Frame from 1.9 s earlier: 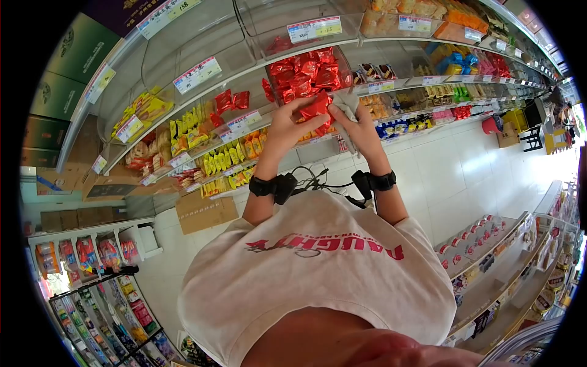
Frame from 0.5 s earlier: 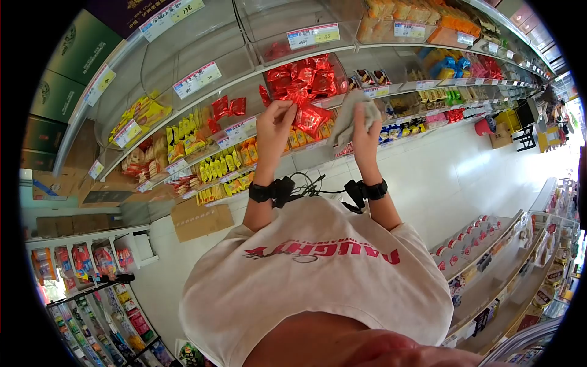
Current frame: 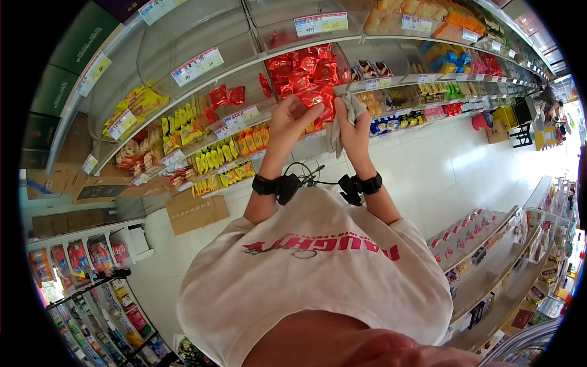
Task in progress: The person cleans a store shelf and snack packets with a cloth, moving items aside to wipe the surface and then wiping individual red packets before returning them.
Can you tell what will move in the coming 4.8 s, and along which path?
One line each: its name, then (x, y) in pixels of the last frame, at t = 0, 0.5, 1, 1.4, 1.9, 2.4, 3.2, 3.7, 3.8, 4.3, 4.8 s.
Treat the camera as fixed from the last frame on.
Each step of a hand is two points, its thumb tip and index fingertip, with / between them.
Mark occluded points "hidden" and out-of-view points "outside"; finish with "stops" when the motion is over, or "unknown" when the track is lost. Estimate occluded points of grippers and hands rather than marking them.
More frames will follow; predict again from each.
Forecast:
grey cleaning cloth: (343, 116) (330, 109) (304, 126) (324, 104) (340, 82) (350, 71) (332, 69) (333, 65) (341, 61) (314, 76) (246, 92)
red foil snack packet: (317, 102) (305, 108) (287, 120) (293, 112) (320, 82) (336, 76) (325, 66) hidden hidden hidden hidden
left hand: (317, 103)/(310, 91) (309, 116)/(300, 95) (278, 121)/(275, 108) (281, 110)/(281, 102) (315, 79)/(312, 82) (338, 77)/(332, 73) (328, 61)/(326, 54) (289, 74)/(291, 73) (279, 75)/(283, 73) (237, 88)/(241, 85) (254, 79)/(258, 78)
right hand: (338, 104)/(337, 96) (320, 103)/(322, 95) (298, 115)/(296, 113) (330, 97)/(326, 92) (335, 77)/(332, 70) (346, 73)/(346, 65) (331, 79)/(338, 59) (330, 63)/(330, 58) (337, 60)/(339, 54) (312, 79)/(315, 71) (242, 87)/(246, 79)

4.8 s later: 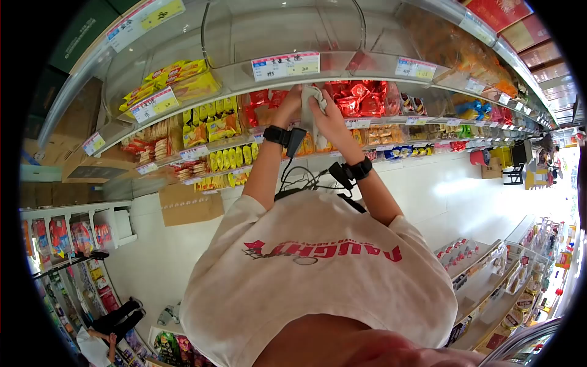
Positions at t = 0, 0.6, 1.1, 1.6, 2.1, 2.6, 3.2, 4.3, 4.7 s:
grey cleaning cloth: (312, 106) (306, 115) (367, 116) (399, 163) (401, 141) (389, 138) (384, 144) (389, 148) (401, 160)
red foil snack packet: (312, 93) (307, 90) (324, 104) (369, 132) (328, 136) (356, 133) (357, 138) (369, 149) (380, 158)
left hand: (312, 90)/(314, 89) (311, 86)/(312, 91) (329, 98)/(324, 99) (370, 129)/(371, 121) (331, 141)/(341, 137) (361, 142)/(356, 132) (367, 150)/(360, 137) (377, 155)/(368, 145) (389, 158)/(381, 147)
right hand: (311, 100)/(312, 90) (301, 108)/(304, 103) (371, 110)/(365, 102) (393, 150)/(392, 144) (423, 136)/(410, 128) (411, 132)/(399, 125) (383, 140)/(377, 137) (407, 147)/(398, 137) (403, 161)/(397, 145)

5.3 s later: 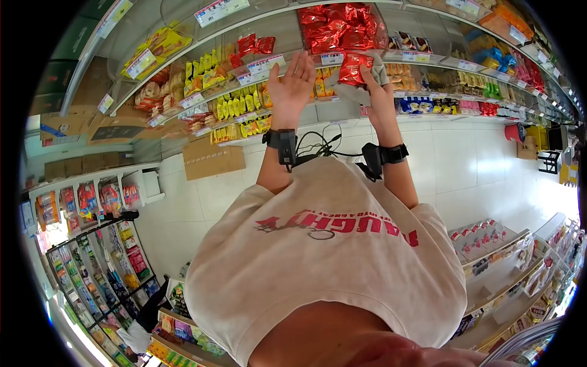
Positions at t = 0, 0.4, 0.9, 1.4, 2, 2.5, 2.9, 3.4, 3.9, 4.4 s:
grey cleaning cloth: (367, 83) (379, 66) (352, 67) (353, 75) (287, 87) (301, 82) (375, 89) (430, 93) (414, 94) (411, 79)
red foil snack packet: (354, 70) (359, 61) (337, 83) (327, 80) (273, 71) (288, 77) (342, 75) (398, 79) (389, 84) (384, 72)
left hand: (278, 63)/(298, 54) (336, 65)/(342, 55) (341, 65)/(343, 81) (327, 71)/(325, 65) (268, 72)/(292, 70) (292, 73)/(299, 70) (342, 69)/(343, 70) (396, 77)/(393, 70) (388, 73)/(383, 77) (389, 64)/(386, 62)
right hand: (365, 67)/(367, 55) (362, 63)/(365, 62) (347, 64)/(339, 55) (342, 72)/(344, 67) (286, 86)/(275, 67) (299, 81)/(299, 66) (360, 82)/(360, 76) (429, 88)/(422, 80) (406, 92)/(404, 80) (406, 74)/(398, 67)

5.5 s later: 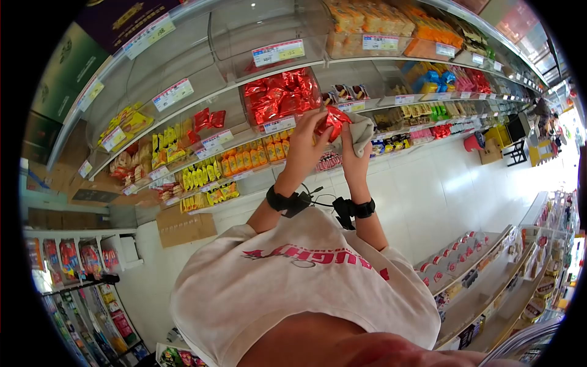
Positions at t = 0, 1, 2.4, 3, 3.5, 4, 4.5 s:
grey cleaning cloth: (358, 133) (314, 136) (272, 126) (318, 84) (291, 86) (297, 83) (222, 111)
red foil snack packet: (333, 122) (281, 131) (246, 120) (274, 92) (279, 97) hidden hidden
left hand: (333, 128)/(325, 112) (279, 124)/(278, 123) (249, 126)/(241, 118) (279, 85)/(275, 82) (277, 82)/(274, 76) (226, 104)/(230, 102) (206, 118)/(207, 111)
right hand: (344, 126)/(344, 122) (294, 142)/(304, 121) (256, 132)/(261, 126) (307, 82)/(312, 77) (295, 93)/(292, 70) (282, 84)/(280, 81) (213, 110)/(215, 108)

